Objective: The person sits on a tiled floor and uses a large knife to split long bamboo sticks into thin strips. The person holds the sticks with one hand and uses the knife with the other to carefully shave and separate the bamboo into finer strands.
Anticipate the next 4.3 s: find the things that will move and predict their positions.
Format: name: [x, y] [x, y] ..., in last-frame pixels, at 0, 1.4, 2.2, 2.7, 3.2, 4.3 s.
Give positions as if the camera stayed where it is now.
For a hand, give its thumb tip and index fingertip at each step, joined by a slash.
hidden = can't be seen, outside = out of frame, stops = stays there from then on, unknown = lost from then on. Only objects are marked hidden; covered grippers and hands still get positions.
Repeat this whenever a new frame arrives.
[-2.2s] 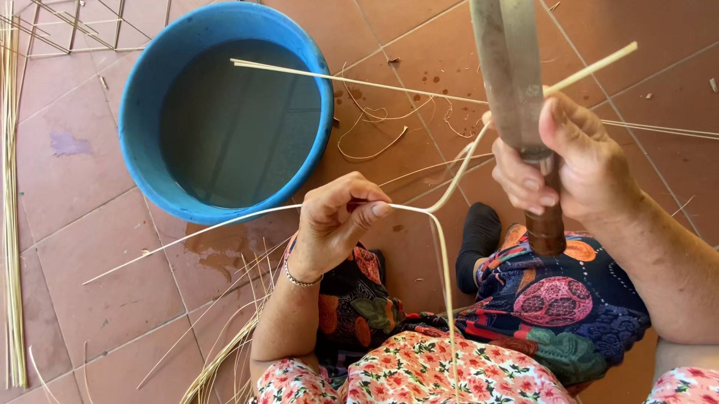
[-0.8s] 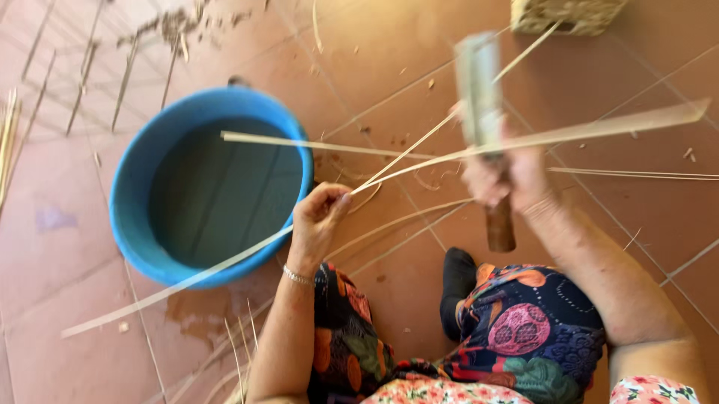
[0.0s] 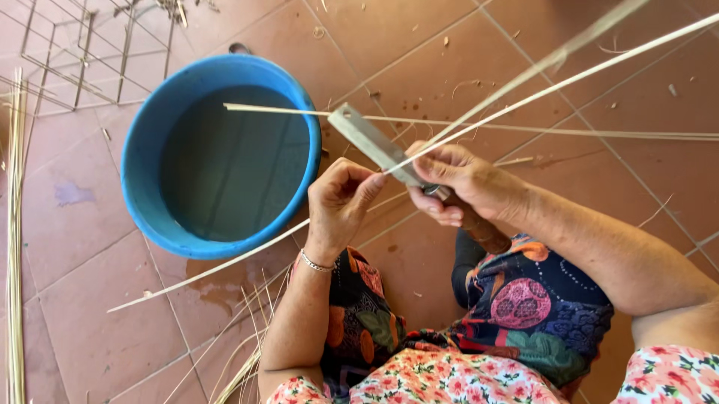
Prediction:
large knife with wooden handle: [416, 180] [420, 328] [453, 155] [477, 118] [501, 104] [424, 174]
long split bamboo strip: [404, 164] [425, 335] [355, 236] [354, 207] [353, 191] [413, 154]
left hand: [380, 179]/[373, 180] [408, 293]/[400, 275] [356, 243]/[350, 238] [350, 213]/[349, 211] [343, 195]/[342, 195] [389, 172]/[385, 173]
right hand: [420, 156]/[401, 177] [444, 342]/[409, 328] [471, 135]/[432, 155] [493, 92]/[462, 112] [517, 77]/[489, 95] [427, 148]/[389, 164]

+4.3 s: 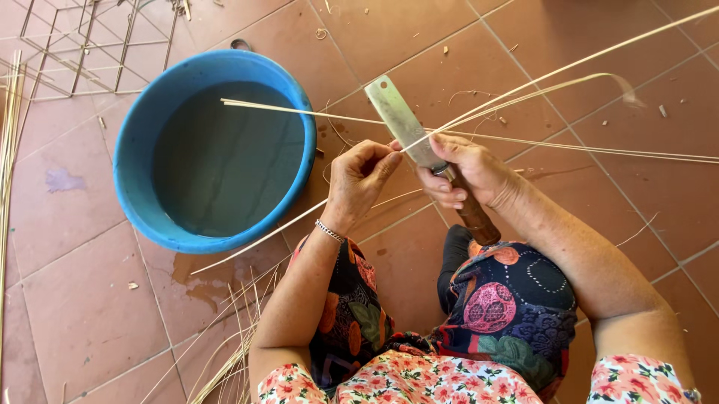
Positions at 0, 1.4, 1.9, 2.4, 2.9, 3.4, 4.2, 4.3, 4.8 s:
large knife with wooden handle: [431, 159] [407, 278] [396, 305] [384, 333] [470, 197] [495, 121] [519, 110] [488, 130] [416, 179]
long split bamboo strip: [421, 140] [417, 271] [431, 353] [427, 332] [415, 219] [397, 179] [390, 154] [392, 150] [410, 148]
left hand: [396, 158]/[392, 159] [340, 265]/[326, 252] [307, 312]/[294, 295] [321, 291]/[310, 280] [369, 212]/[363, 208] [373, 198]/[370, 188] [366, 171]/[350, 178] [371, 167]/[355, 175] [384, 166]/[369, 177]
right hand: [437, 133]/[398, 149] [435, 286]/[385, 280] [403, 354]/[373, 340] [418, 340]/[376, 322] [505, 196]/[437, 201] [517, 101]/[458, 115] [541, 83]/[480, 83] [508, 116]/[449, 114] [415, 154]/[392, 174]

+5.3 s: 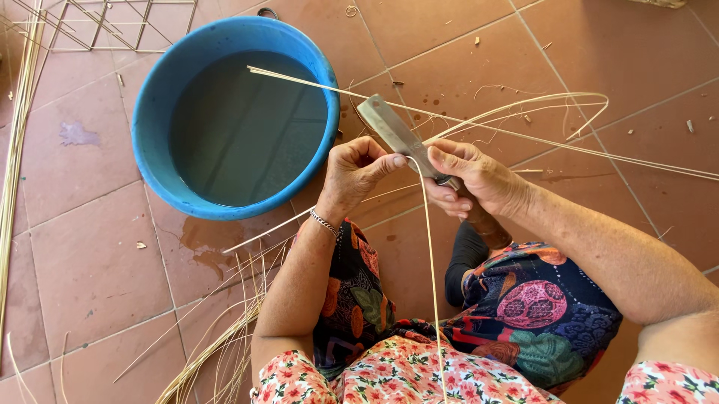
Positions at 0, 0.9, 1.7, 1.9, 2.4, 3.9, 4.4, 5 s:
large knife with wooden handle: [433, 171] [471, 129] [501, 129] [502, 123] [502, 121] [411, 269] [502, 165] [519, 127]
long split bamboo strip: [433, 140] [430, 113] [439, 117] [445, 106] [449, 77] [513, 314] [464, 165] [469, 118]
left hand: [400, 158]/[386, 166] [381, 140]/[378, 141] [378, 138]/[374, 137] [376, 132]/[375, 132] [376, 126]/[378, 130] [361, 243]/[352, 229] [371, 192]/[362, 179] [361, 177]/[357, 170]
right hand: [437, 148]/[419, 165] [475, 101]/[455, 115] [506, 98]/[482, 104] [513, 94]/[482, 99] [521, 93]/[471, 97] [463, 277]/[421, 257] [533, 164]/[464, 159] [551, 106]/[483, 105]

